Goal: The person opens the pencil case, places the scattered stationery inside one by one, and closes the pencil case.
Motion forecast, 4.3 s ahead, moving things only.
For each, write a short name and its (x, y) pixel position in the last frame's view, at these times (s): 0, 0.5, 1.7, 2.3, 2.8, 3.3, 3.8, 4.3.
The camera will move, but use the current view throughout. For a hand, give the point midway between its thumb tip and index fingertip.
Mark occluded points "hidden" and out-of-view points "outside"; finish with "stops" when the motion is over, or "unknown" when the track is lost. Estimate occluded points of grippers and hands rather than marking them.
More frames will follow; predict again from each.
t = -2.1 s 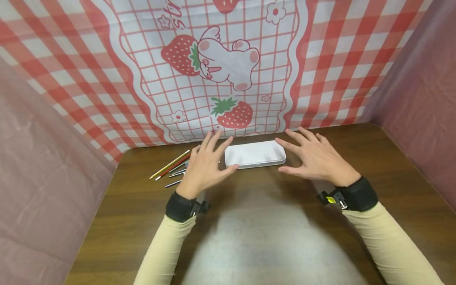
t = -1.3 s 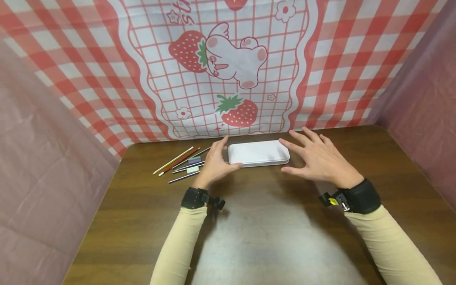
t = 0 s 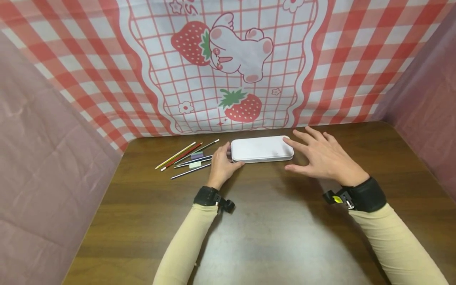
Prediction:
right hand: (289, 153) (290, 153) (281, 148) (264, 149) (261, 151) (263, 151) (259, 151) (257, 150)

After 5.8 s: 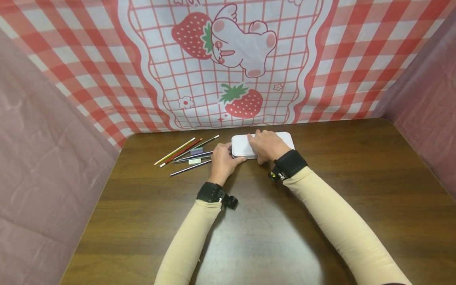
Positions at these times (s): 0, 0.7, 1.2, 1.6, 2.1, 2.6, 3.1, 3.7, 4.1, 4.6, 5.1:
white pencil case: (263, 146) (263, 145) (263, 145) (262, 145) (262, 144) (262, 144) (262, 140) (262, 136) stops
right hand: (258, 146) (259, 147) (260, 147) (263, 149) (260, 143) (263, 133) (264, 123) (263, 119) (260, 123) (258, 129) (258, 130)

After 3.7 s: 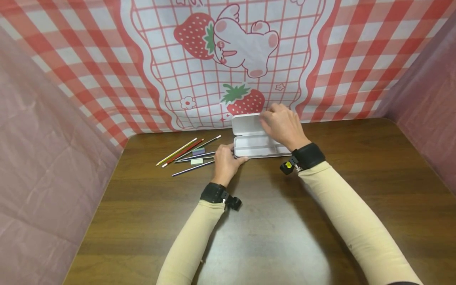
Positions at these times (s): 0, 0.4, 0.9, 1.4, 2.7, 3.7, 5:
right hand: (265, 119) (261, 123) (260, 129) (260, 130) (288, 123) (292, 134) (291, 139)

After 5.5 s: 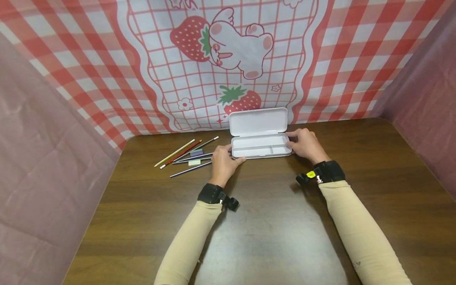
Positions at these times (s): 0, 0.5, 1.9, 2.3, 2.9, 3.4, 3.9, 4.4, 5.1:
left hand: (245, 153) (244, 150) (213, 139) (201, 138) (187, 142) (179, 151) (173, 152) (173, 155) (174, 158)

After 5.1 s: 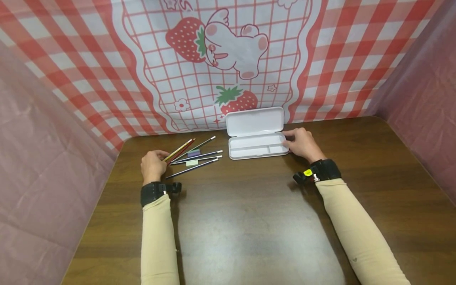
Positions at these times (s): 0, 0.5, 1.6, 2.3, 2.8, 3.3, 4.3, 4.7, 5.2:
yellow pencil: (172, 153) (173, 153) (172, 148) (174, 146) (177, 141) (176, 134) (198, 132) (206, 133) (221, 134)
left hand: (171, 158) (172, 158) (169, 156) (171, 152) (172, 148) (171, 140) (191, 138) (200, 139) (214, 140)

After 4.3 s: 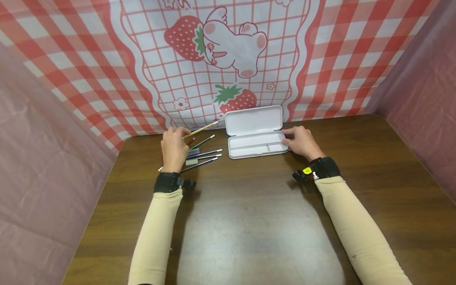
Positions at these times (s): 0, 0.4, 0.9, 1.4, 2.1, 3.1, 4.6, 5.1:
yellow pencil: (197, 131) (205, 132) (220, 133) (234, 135) (251, 136) (256, 141) (257, 144) hidden
left hand: (191, 137) (200, 138) (214, 139) (226, 139) (240, 139) (250, 144) (253, 146) (253, 147)

